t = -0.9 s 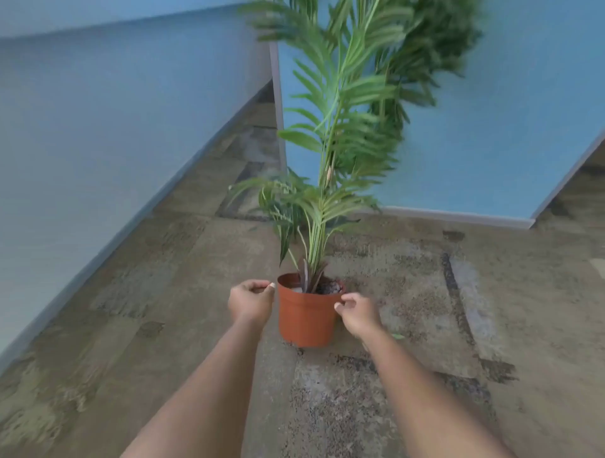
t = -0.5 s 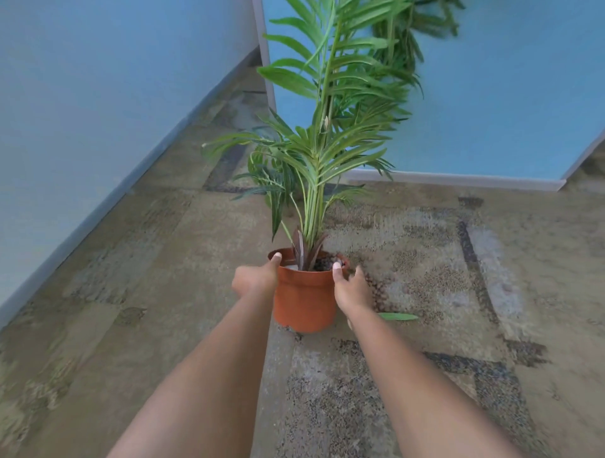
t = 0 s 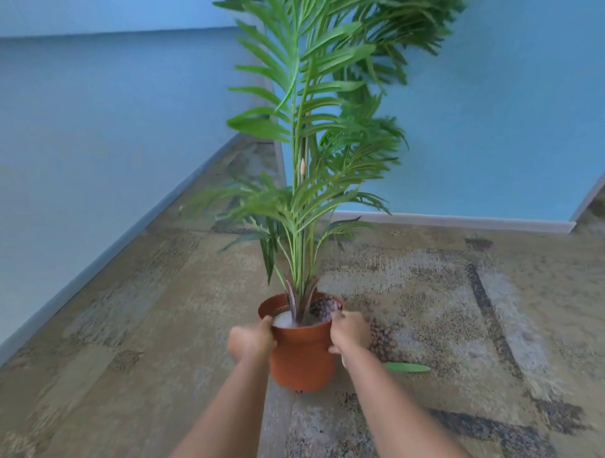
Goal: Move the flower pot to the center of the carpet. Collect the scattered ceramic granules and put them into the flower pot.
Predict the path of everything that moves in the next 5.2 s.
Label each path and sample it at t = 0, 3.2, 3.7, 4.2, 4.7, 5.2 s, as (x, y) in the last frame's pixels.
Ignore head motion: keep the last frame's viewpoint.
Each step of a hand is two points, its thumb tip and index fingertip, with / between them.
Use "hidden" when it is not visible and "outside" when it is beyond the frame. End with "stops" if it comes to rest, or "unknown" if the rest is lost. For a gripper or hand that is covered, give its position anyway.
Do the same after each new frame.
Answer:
orange flower pot with palm plant: (302, 344) (258, 348) stops
left hand: (269, 319)/(264, 337) (207, 374)/(222, 379) (303, 390)/(303, 385) (330, 330)/(325, 328) outside outside
right hand: (335, 311)/(330, 322) (325, 359)/(327, 354) (386, 385)/(385, 380) (401, 346)/(397, 336) outside outside

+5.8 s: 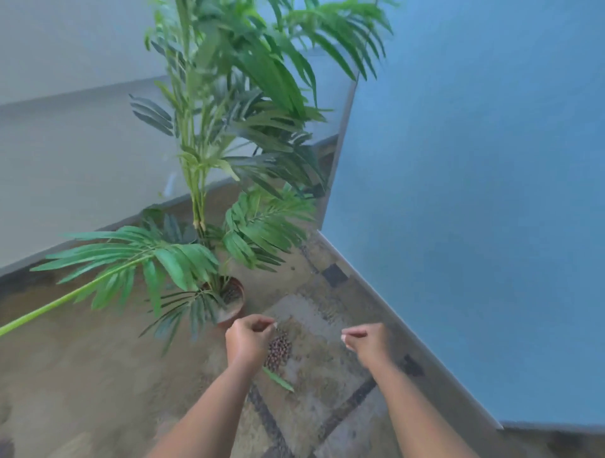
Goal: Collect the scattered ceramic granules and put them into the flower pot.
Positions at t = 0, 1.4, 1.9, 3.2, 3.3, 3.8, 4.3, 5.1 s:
left hand: (274, 325)/(274, 324) (272, 361)/(266, 351) (274, 360)/(272, 351) (207, 315)/(208, 317) (203, 310)/(202, 312) (210, 305)/(208, 304) (204, 341)/(192, 341) (223, 349)/(222, 345)
right hand: (339, 341)/(337, 337) (279, 351)/(277, 347) (276, 355)/(269, 349) (226, 308)/(224, 302) (229, 308)/(226, 303) (280, 326)/(278, 323) (281, 335)/(274, 327) (278, 339)/(272, 333)

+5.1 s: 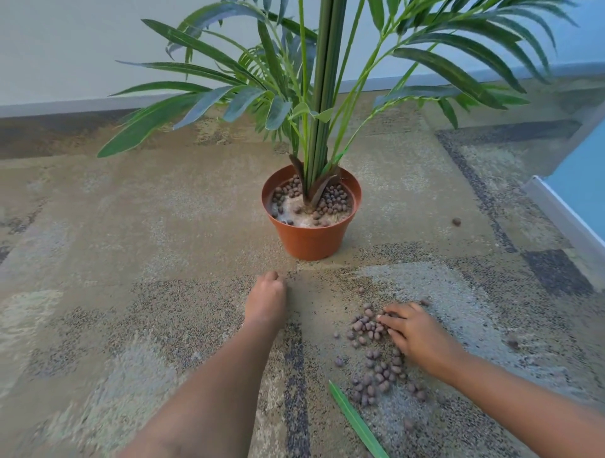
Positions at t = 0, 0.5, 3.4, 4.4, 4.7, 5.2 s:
brown ceramic granules: (376, 349) (379, 350) (373, 323) (379, 352) stops
left hand: (281, 289)/(283, 283) (256, 286)/(260, 286) unknown
right hand: (388, 329)/(378, 311) (396, 333)/(385, 326) unknown

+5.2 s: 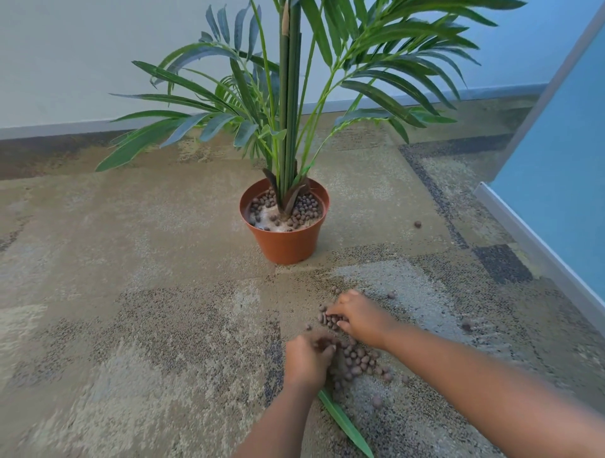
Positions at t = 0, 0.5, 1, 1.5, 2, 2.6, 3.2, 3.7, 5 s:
brown ceramic granules: (348, 346) (344, 343) (346, 350) (346, 350) (343, 363) (346, 350) (349, 348) (347, 347) (334, 351)
left hand: (331, 349)/(334, 338) (279, 280)/(272, 273) (281, 208)/(267, 204) (320, 333)/(308, 322) (337, 370)/(331, 341) (346, 369)/(345, 364) (339, 368)/(337, 360) (339, 364)/(331, 338) (320, 370)/(312, 364)
right hand: (336, 319)/(324, 305) (333, 293)/(329, 285) (295, 212)/(298, 200) (350, 322)/(347, 312) (348, 375)/(335, 349) (354, 360)/(352, 359) (333, 277)/(332, 267) (294, 221)/(293, 213) (337, 372)/(330, 356)

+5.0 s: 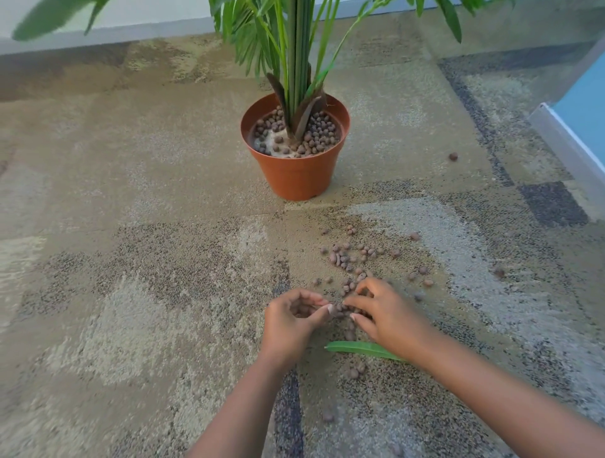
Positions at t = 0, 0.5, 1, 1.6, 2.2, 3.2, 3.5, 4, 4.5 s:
brown ceramic granules: (348, 293) (346, 280) (351, 276) (351, 276) (349, 269) (337, 288) (343, 278) (342, 278) (345, 285)
left hand: (331, 312)/(323, 305) (318, 303)/(309, 287) (314, 306)/(304, 293) (316, 302)/(304, 288) (362, 307)/(347, 272) (333, 298)/(327, 294) (308, 262)/(313, 256) (289, 107)/(283, 108) (266, 255)/(264, 247)
right hand: (350, 314)/(343, 297) (368, 284)/(362, 276) (309, 121)/(305, 111) (420, 206)/(423, 196) (369, 272)/(350, 257) (367, 288)/(344, 275) (374, 280)/(351, 267) (365, 288)/(335, 273) (347, 294)/(339, 286)

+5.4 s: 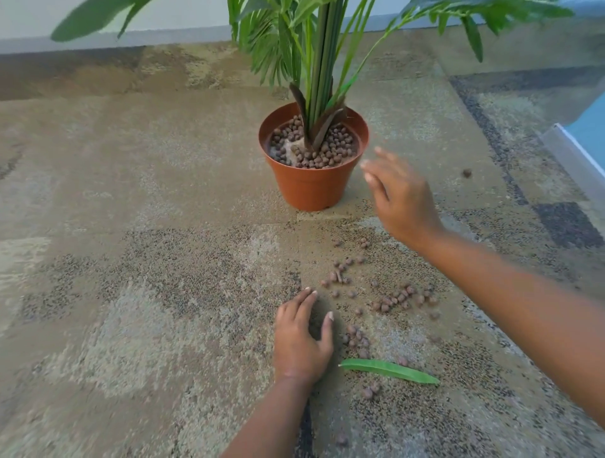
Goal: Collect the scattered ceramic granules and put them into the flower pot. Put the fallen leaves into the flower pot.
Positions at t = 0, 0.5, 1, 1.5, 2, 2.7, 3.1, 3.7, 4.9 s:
long green loose leaf: (389, 370) (389, 370) (389, 370) (389, 370) (389, 370) (389, 370) (389, 370) (410, 292) (336, 155)
brown ceramic granules: (371, 302) (356, 289) (358, 310) (379, 318) (355, 334) (363, 317) (377, 315) (391, 318) (388, 313)
left hand: (329, 314)/(314, 291) (361, 306)/(337, 253) (371, 343)/(357, 300) (373, 304)/(373, 278) (329, 318)/(347, 300) (359, 323)/(353, 299) (365, 325)/(366, 296) (354, 317)/(362, 308) (312, 114)/(297, 119)
right hand: (369, 177)/(364, 165) (350, 270)/(340, 246) (383, 318)/(374, 308) (401, 341)/(389, 302) (352, 376)/(342, 335) (393, 334)/(373, 319) (386, 346)/(368, 321) (394, 287)/(387, 282) (419, 206)/(405, 215)

